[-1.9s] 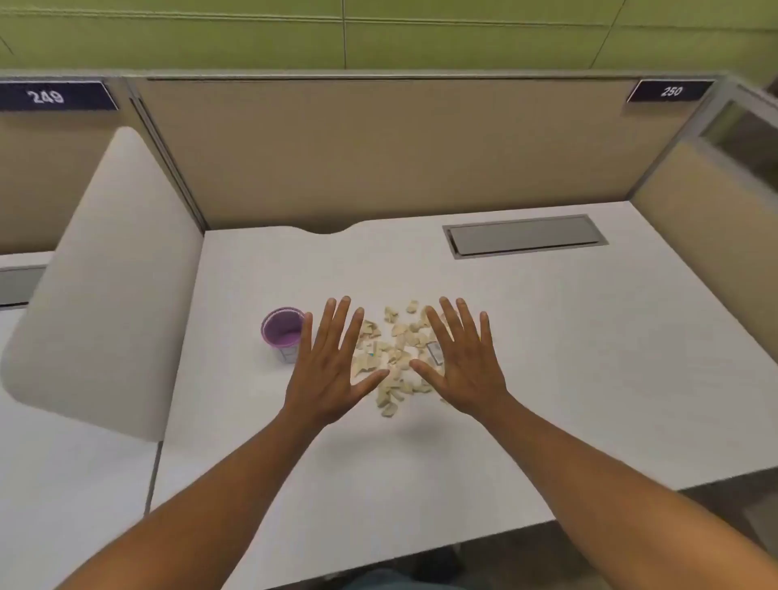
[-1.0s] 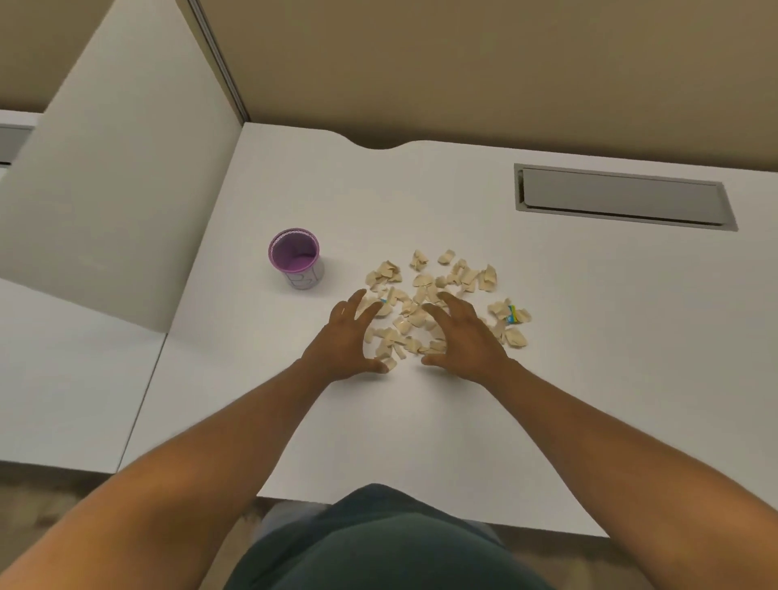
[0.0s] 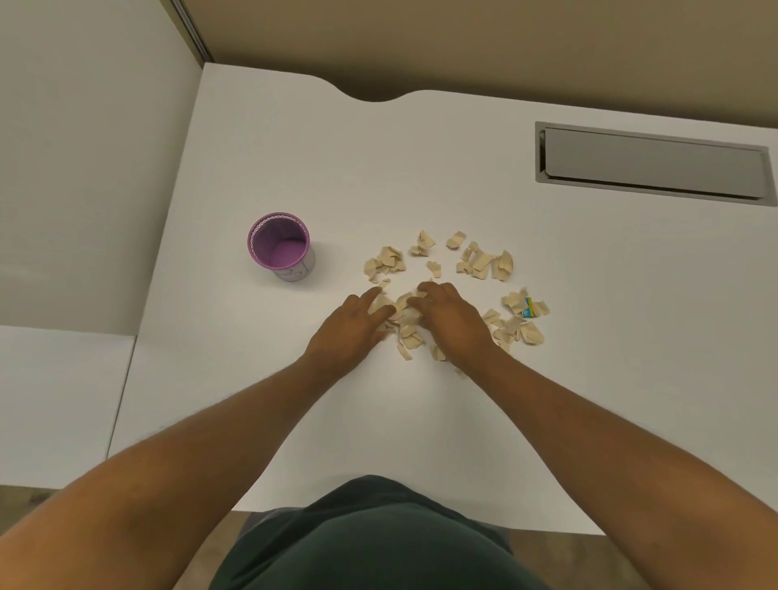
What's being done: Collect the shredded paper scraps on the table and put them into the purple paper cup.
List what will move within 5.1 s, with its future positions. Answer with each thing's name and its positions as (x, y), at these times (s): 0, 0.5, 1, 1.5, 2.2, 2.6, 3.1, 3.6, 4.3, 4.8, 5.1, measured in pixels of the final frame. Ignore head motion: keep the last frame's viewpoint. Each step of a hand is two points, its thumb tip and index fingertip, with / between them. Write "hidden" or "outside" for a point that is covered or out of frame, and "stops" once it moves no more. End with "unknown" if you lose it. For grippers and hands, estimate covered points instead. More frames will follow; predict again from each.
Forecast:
shredded paper scraps: (404, 316) (407, 327) (417, 285) (379, 267) (266, 248) (431, 334) (380, 290) (333, 245) (441, 335) (426, 250) (416, 266)
left hand: (382, 333)/(388, 308) (367, 318)/(378, 312) (320, 259)/(336, 246) (278, 246)/(276, 222) (326, 309)/(328, 301) (339, 341)/(334, 322) (359, 353)/(334, 301) stops
right hand: (427, 321)/(413, 303) (430, 330)/(424, 318) (417, 294)/(414, 283) (382, 277)/(377, 270) (285, 242)/(267, 236) (377, 237)/(379, 222) (384, 297)/(366, 273) (338, 239)/(325, 233) (417, 224)/(418, 210) (417, 272)/(416, 244) (425, 271)/(417, 270)

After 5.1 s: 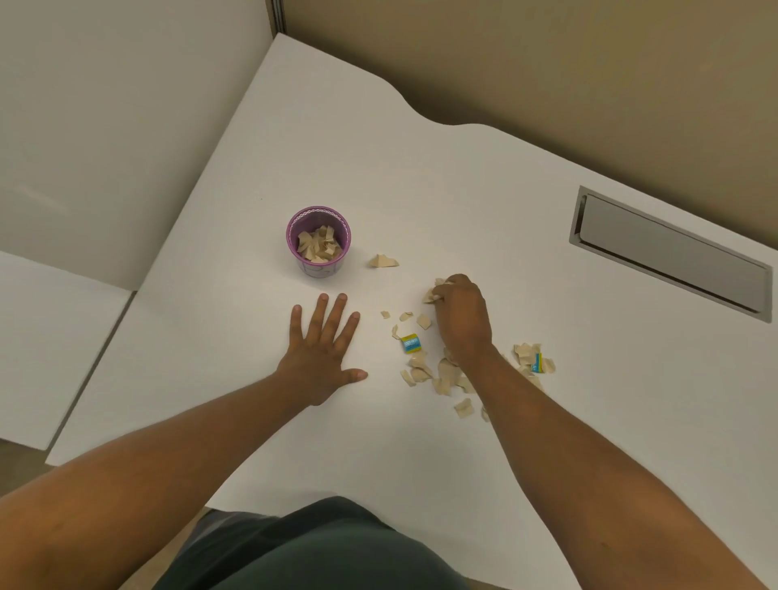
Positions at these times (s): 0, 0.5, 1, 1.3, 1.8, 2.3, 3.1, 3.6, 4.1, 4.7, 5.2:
shredded paper scraps: (436, 292) (348, 233) (449, 369) (449, 369) (403, 306) (404, 313) (424, 315) (320, 237) (449, 375) (438, 378) (442, 371)
left hand: (366, 366)/(351, 309) (368, 368)/(353, 308) (367, 368)/(353, 308) (369, 353)/(357, 313) (381, 305)/(390, 275) (393, 337)/(406, 301) (370, 297)/(375, 294) (296, 227)/(309, 217) (393, 354)/(400, 331) (406, 380)/(422, 362) (399, 364)/(409, 361)
right hand: (450, 301)/(440, 298) (343, 233)/(335, 228) (338, 234)/(336, 201) (440, 256)/(432, 248) (403, 320)/(405, 299) (431, 333)/(417, 303) (429, 320)/(419, 311) (333, 250)/(318, 221) (455, 338)/(455, 315) (459, 393)/(443, 366) (449, 369)/(443, 357)

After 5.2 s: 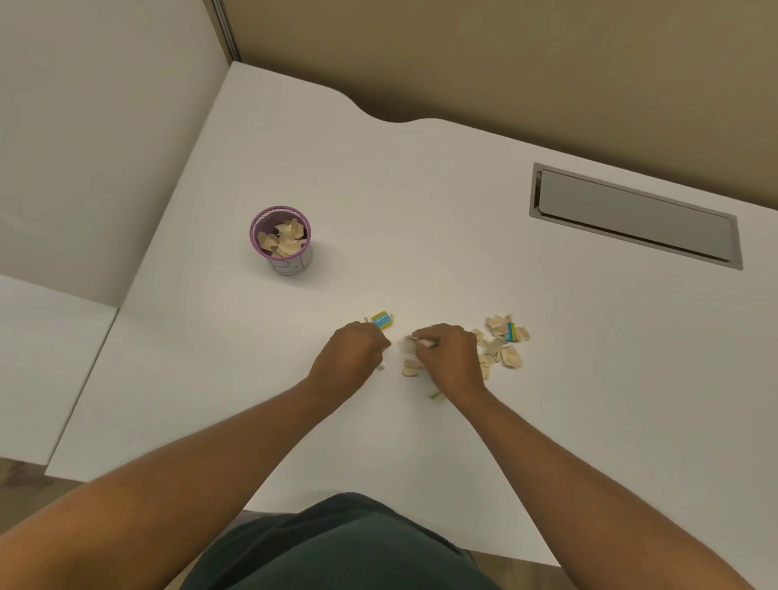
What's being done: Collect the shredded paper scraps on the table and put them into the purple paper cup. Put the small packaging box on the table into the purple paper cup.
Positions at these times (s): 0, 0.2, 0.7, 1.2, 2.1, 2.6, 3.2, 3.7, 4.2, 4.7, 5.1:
shredded paper scraps: (413, 347) (388, 309) (279, 235) (274, 233) (442, 377) (473, 360) (472, 353) (462, 378) (459, 375) (446, 374) (412, 336)
small white and grey packaging box: (451, 343) (451, 343) (451, 343) (451, 343) (437, 328) (430, 316) stops
tiny blue and yellow box: (382, 320) (382, 320) (382, 320) (382, 320) (409, 306) (423, 299) stops
tiny blue and yellow box: (511, 331) (511, 331) (511, 331) (511, 331) (511, 331) (507, 325) (502, 344) (497, 360) (474, 354) (459, 359) (443, 341)
left hand: (372, 345)/(383, 343) (335, 289)/(343, 281) (267, 221)/(277, 213) (262, 219)/(272, 210) (397, 331)/(402, 308) (435, 305)/(434, 282) (455, 369)/(463, 359) (424, 389)/(384, 333) (448, 412)/(449, 346) (433, 368)/(439, 366) (386, 341)/(392, 335)
right hand: (422, 345)/(415, 335) (391, 310)/(385, 302) (291, 233)/(285, 221) (325, 218)/(321, 194) (443, 335)/(445, 318) (475, 348)/(489, 317) (489, 370)/(489, 371) (483, 390)/(522, 347) (460, 389)/(480, 334) (461, 377)/(448, 371) (418, 339)/(416, 332)

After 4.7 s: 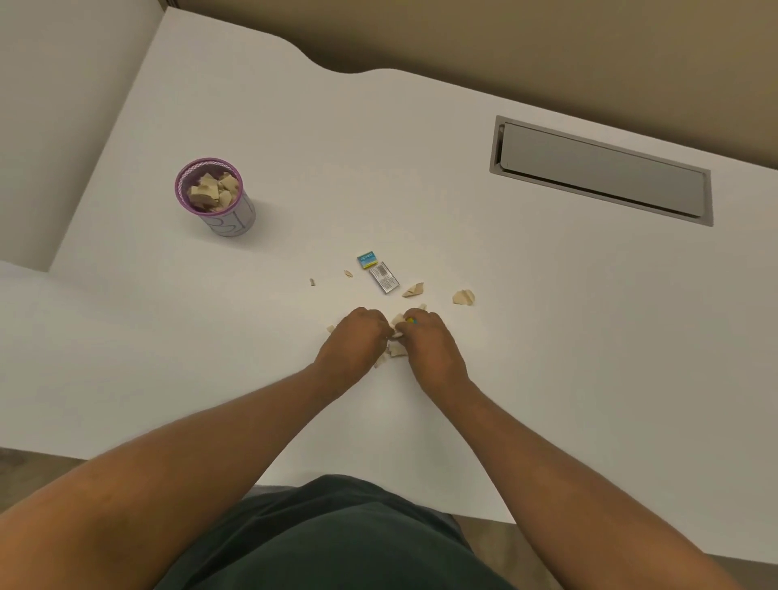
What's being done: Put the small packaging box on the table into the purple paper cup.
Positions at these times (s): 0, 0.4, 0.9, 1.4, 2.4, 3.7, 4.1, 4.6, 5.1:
shredded paper scraps: (396, 336) (352, 293) (204, 184) (197, 174) (222, 193) (402, 339) (411, 358) (410, 342) (401, 337)
tiny blue and yellow box: (410, 320) (384, 298) (230, 171) (218, 165) hidden (233, 189) stops
left hand: (381, 329)/(390, 328) (324, 299)/(330, 293) (190, 183)/(203, 167) (172, 183)/(182, 152) (202, 186)/(196, 173) (347, 324)/(349, 281) (347, 336)/(353, 305) (332, 361)/(338, 294) (340, 350)/(344, 301)
right hand: (411, 338)/(398, 332) (356, 296)/(356, 289) (220, 176)/(213, 181) (213, 190)/(195, 147) (233, 183)/(228, 179) (418, 340)/(415, 310) (412, 345)/(396, 325) (415, 387)/(435, 339) (399, 361)/(411, 307)

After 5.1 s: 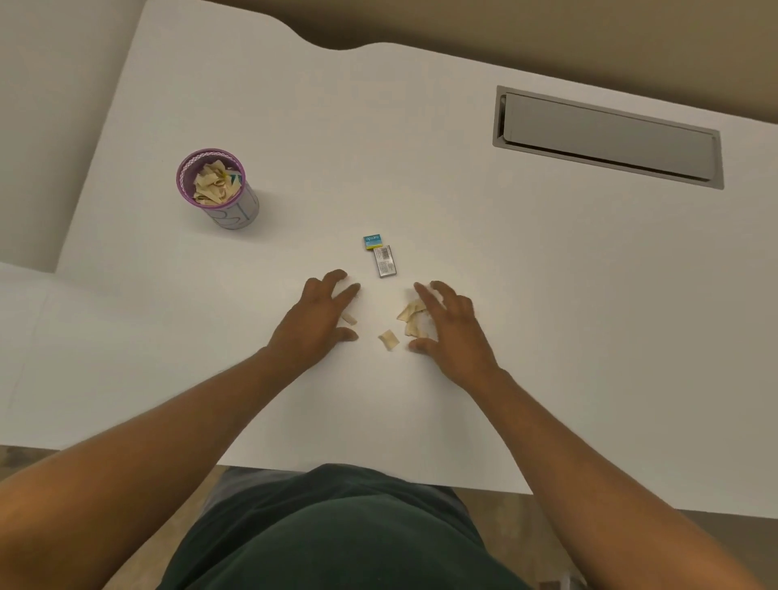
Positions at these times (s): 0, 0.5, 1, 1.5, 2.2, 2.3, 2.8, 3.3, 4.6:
shredded paper scraps: (412, 319) (405, 313) (344, 273) (204, 181) stops
small white and grey packaging box: (385, 262) (385, 262) (385, 262) (385, 262) (385, 262) (385, 262) (385, 262) hidden (312, 202)
left hand: (352, 335)/(353, 286) (330, 320)/(335, 328) (269, 252)/(273, 243) (176, 166)/(184, 151) (274, 237)/(281, 226) (312, 279)/(316, 265) (337, 333)/(340, 293) (335, 332)/(341, 292) (322, 350)/(334, 268)
right hand: (412, 342)/(420, 288) (414, 328)/(404, 320) (343, 283)/(338, 278) (223, 170)/(213, 175) (358, 239)/(352, 233) (381, 302)/(380, 289) (388, 335)/(378, 328) (221, 187)/(212, 175) (306, 217)/(306, 174)

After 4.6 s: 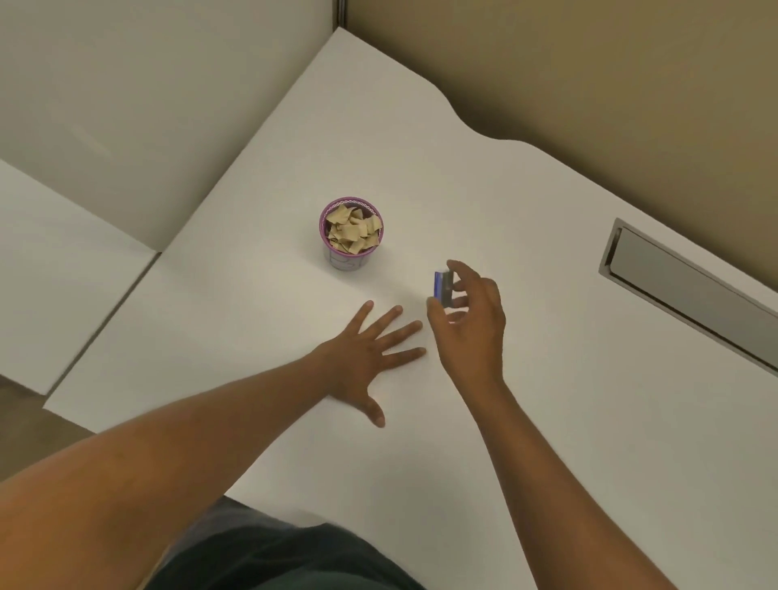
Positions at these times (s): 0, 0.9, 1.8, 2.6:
small white and grey packaging box: (444, 288) (339, 230) stops
tiny blue and yellow box: hidden hidden (368, 211) (351, 212)
right hand: (433, 300)/(451, 264) (434, 238)/(425, 225) (363, 214)/(363, 209) (417, 217)/(409, 210)

